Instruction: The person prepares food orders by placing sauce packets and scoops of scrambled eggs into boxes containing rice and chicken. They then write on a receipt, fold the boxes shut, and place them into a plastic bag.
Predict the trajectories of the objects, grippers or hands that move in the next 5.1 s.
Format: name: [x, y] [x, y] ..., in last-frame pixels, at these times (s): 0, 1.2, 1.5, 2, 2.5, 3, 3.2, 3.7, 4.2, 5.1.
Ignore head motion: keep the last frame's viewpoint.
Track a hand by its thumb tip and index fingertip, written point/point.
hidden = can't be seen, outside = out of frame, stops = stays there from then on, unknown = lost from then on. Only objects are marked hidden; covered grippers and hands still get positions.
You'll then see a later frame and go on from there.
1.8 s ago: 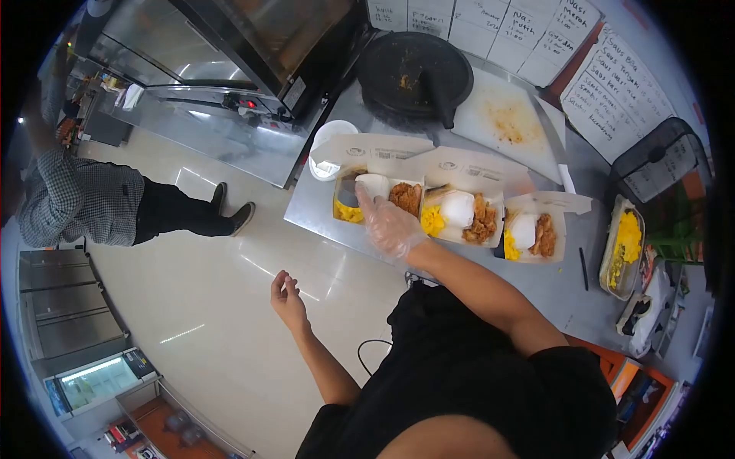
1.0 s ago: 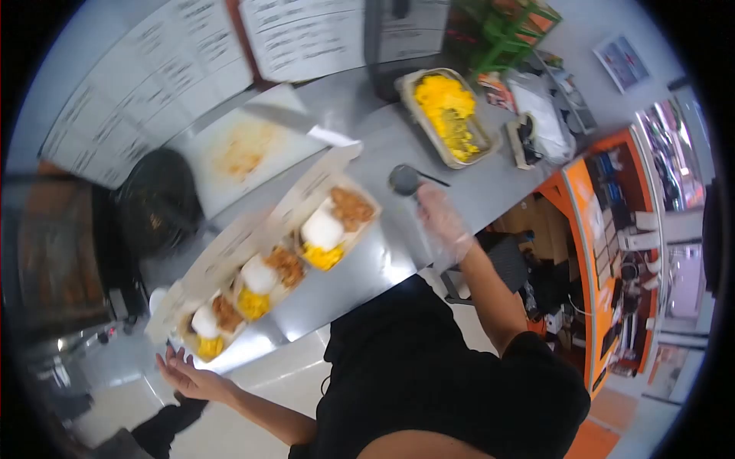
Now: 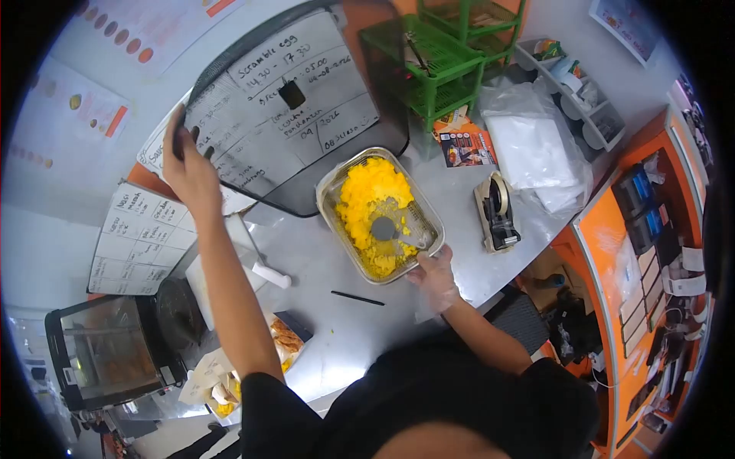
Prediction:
metal tray of scrambled eggs: [380, 215] [360, 195] stops
black mesh food cover: [293, 103] [378, 225] stops
black pen: [358, 298] [321, 288] [313, 300] hidden hidden hidden hidden hidden hidden [312, 307]
white paper receipt: hidden hidden hidden [79, 415] [79, 415] [79, 415] [79, 415] [141, 438] [314, 421] [325, 365]
left hand: [187, 130]/[185, 108] [347, 302]/[328, 283] [341, 330]/[329, 319] [253, 428]/[250, 425] [224, 443]/[225, 445] [174, 410]/[174, 411] [163, 399]/[161, 397] [173, 392]/[167, 387] [243, 458]/[252, 453] [340, 372]/[315, 353]
right hand: [418, 251]/[432, 239] [473, 269]/[464, 267] [425, 320]/[427, 320] [261, 422]/[262, 421] [219, 439]/[219, 430] [165, 437]/[159, 429] [111, 434]/[100, 427] [153, 443]/[148, 434] [322, 416]/[327, 410] [348, 294]/[348, 280]

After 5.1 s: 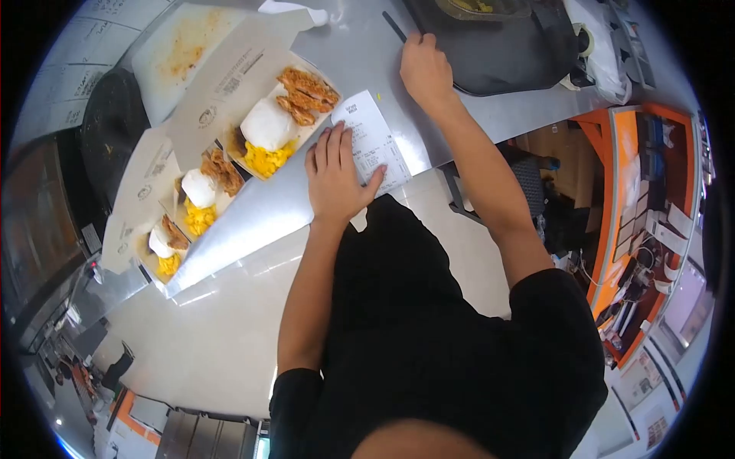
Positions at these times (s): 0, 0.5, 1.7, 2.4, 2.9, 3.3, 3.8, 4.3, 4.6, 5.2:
black pen: [396, 29] [439, 134] [426, 145] [435, 146] [432, 147] [437, 149] stops
white paper receipt: [370, 143] [386, 130] hidden [384, 129] stops
left hand: [381, 165]/[348, 129] [394, 158]/[358, 113] unknown
right hand: [411, 54]/[416, 37] [412, 128]/[415, 121] [395, 143]/[401, 138] [404, 137]/[409, 135] [402, 141]/[406, 137] [406, 139]/[410, 136] stops

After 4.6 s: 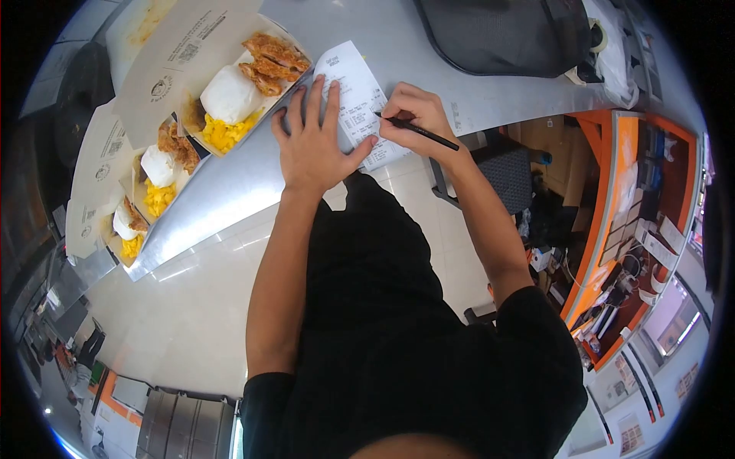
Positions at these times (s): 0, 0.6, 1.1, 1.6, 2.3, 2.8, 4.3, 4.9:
black pen: [418, 131] [419, 131] [435, 129] [429, 143] [425, 143] [428, 143] stops
right hand: [385, 119]/[390, 116] [386, 121]/[391, 118] [402, 109]/[406, 105] [396, 129]/[400, 126] [393, 130]/[397, 125] [396, 130]/[399, 125] stops

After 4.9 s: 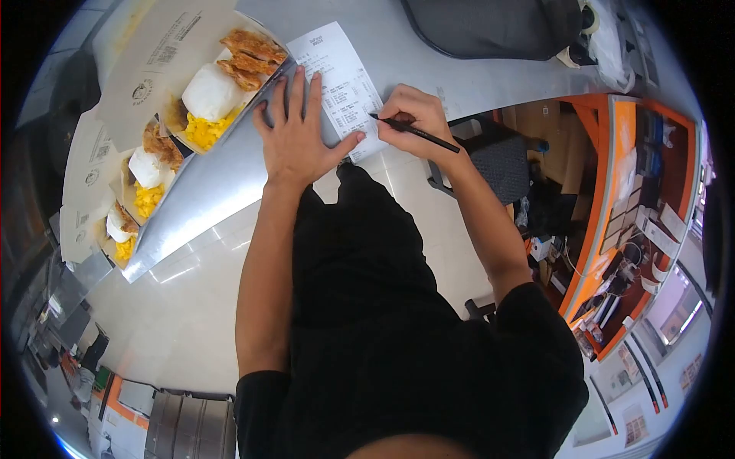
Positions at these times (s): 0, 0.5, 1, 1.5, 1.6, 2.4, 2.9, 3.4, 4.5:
left hand: [360, 132]/[317, 73] [360, 133]/[318, 73] [357, 132]/[338, 82] [366, 128]/[336, 72] stops

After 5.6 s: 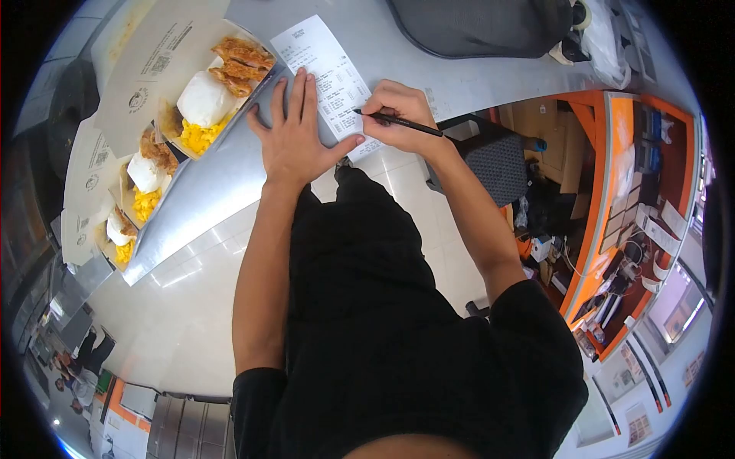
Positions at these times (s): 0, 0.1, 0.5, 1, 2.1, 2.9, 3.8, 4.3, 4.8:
black pen: [400, 122] [400, 123] [406, 109] [388, 103] [393, 42] stops
white paper receipt: [330, 85] [330, 85] hidden hidden [325, 44] [310, 44] [319, 45] hidden hidden
right hand: [366, 116]/[369, 110] [366, 116]/[368, 110] [368, 96]/[371, 88] [354, 97]/[356, 92] outside unknown

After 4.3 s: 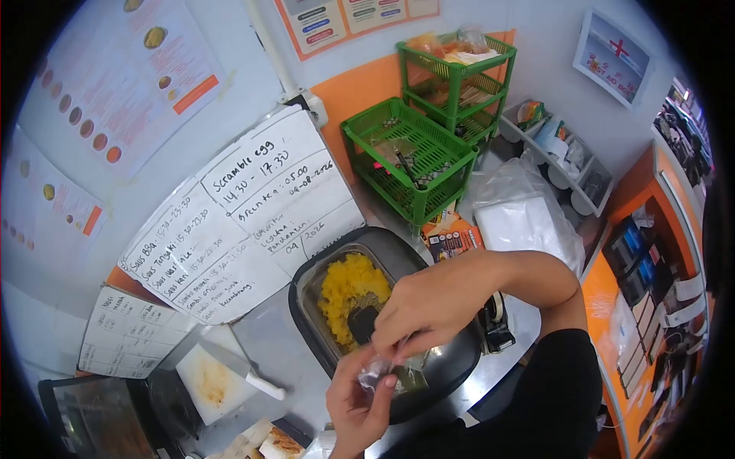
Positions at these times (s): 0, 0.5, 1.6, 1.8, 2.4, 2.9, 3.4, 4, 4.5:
clear packet of green sauce: [393, 376] [343, 434] hidden hidden [267, 441] stops
clear packet of green sauce: hidden hidden [460, 108] [459, 230] outside outside outside stops
left hand: [395, 382]/[357, 344] [321, 434]/[324, 432] [252, 451]/[248, 445] [257, 447]/[256, 440] outside outside outside outside outside
right hand: [405, 344]/[399, 336] [403, 153]/[386, 141] [463, 83]/[452, 65] [472, 224]/[457, 195] outside outside outside outside outside

